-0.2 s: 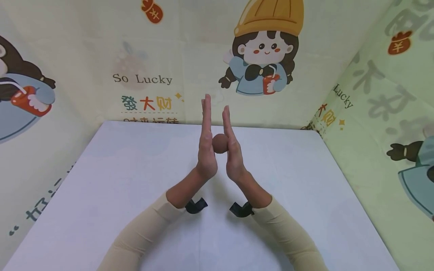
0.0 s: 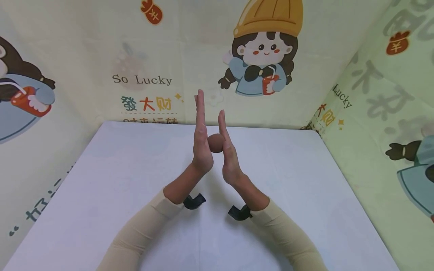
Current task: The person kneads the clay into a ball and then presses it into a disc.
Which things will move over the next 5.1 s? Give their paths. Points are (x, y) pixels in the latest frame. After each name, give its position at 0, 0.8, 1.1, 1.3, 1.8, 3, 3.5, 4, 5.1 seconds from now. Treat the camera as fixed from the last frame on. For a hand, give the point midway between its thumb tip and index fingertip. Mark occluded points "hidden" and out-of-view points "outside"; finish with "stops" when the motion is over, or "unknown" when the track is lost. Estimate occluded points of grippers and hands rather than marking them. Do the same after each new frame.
brown clay ball: (216, 143) (207, 140) (206, 139) (206, 139) (211, 140) (230, 147) (233, 149) (230, 149) (216, 147)
left hand: (200, 107) (187, 101) (186, 100) (189, 102) (200, 109) (225, 130) (226, 134) (222, 132) (199, 110)
right hand: (224, 127) (216, 133) (216, 135) (217, 135) (220, 131) (241, 116) (245, 114) (240, 119) (222, 134)

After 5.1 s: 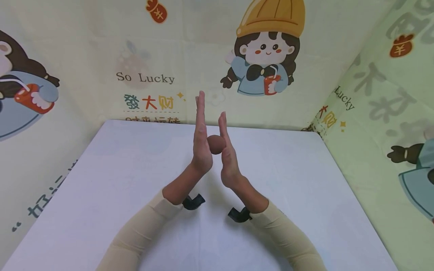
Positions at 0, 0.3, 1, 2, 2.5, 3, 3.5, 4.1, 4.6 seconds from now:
brown clay ball: (216, 145) (212, 143) (208, 142) (219, 144) (224, 146) (228, 146) (228, 146) (223, 144) (213, 143)
left hand: (200, 108) (195, 104) (192, 101) (214, 116) (219, 123) (224, 128) (223, 127) (213, 119) (199, 107)
right hand: (223, 132) (220, 136) (218, 140) (226, 129) (231, 124) (239, 117) (238, 117) (232, 123) (221, 130)

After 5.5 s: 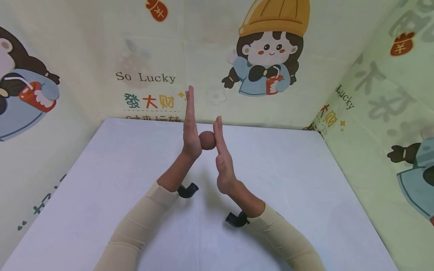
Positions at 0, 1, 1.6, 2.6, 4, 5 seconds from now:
brown clay ball: (207, 140) (218, 143) (229, 146) (231, 150) (213, 147) (224, 152)
left hand: (189, 100) (212, 115) (224, 127) (223, 128) (196, 102) (215, 118)
right hand: (217, 138) (227, 129) (241, 118) (242, 124) (223, 142) (235, 142)

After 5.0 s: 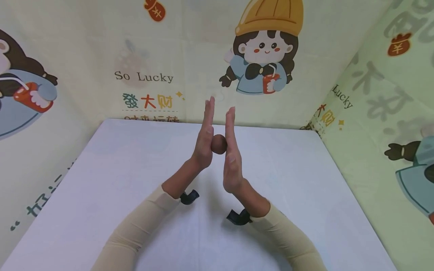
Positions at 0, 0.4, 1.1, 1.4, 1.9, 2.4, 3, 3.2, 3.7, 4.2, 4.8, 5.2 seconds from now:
brown clay ball: (218, 144) (226, 146) (231, 144) (227, 143) (217, 143) (209, 141) (206, 139) (208, 139) (214, 142) (221, 144) (226, 146) (226, 145)
left hand: (210, 112) (220, 121) (226, 126) (220, 122) (207, 112) (196, 101) (192, 98) (195, 100) (205, 110) (215, 119) (220, 126) (222, 126)
right hand: (229, 132) (240, 124) (245, 109) (240, 113) (228, 120) (218, 127) (217, 131) (219, 130) (225, 125) (232, 118) (236, 112) (236, 111)

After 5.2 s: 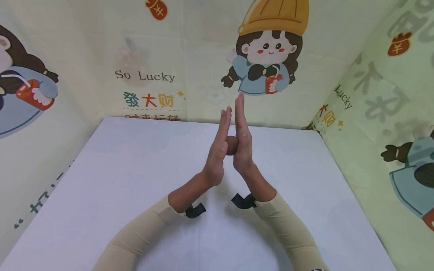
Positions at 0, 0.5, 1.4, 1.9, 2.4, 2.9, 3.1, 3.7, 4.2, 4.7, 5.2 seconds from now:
brown clay ball: (231, 145) (226, 144) (212, 142) (206, 141) (205, 140) (213, 142) (216, 143) (225, 145) (232, 147) (234, 150) (229, 150)
left hand: (227, 126) (219, 119) (199, 99) (187, 94) (187, 95) (204, 106) (208, 110) (219, 121) (228, 128) (229, 132) (223, 128)

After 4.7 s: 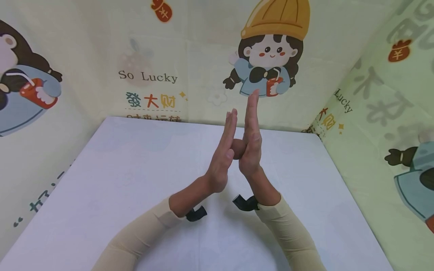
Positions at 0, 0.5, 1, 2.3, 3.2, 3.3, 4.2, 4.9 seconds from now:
brown clay ball: (237, 149) (233, 149) (221, 147) (207, 146) (217, 147) (219, 147) (233, 152) (229, 152)
left hand: (233, 131) (227, 127) (210, 111) (185, 96) (209, 114) (211, 116) (228, 133) (220, 127)
right hand: (255, 110) (245, 116) (230, 127) (220, 144) (229, 133) (230, 132) (248, 119) (240, 123)

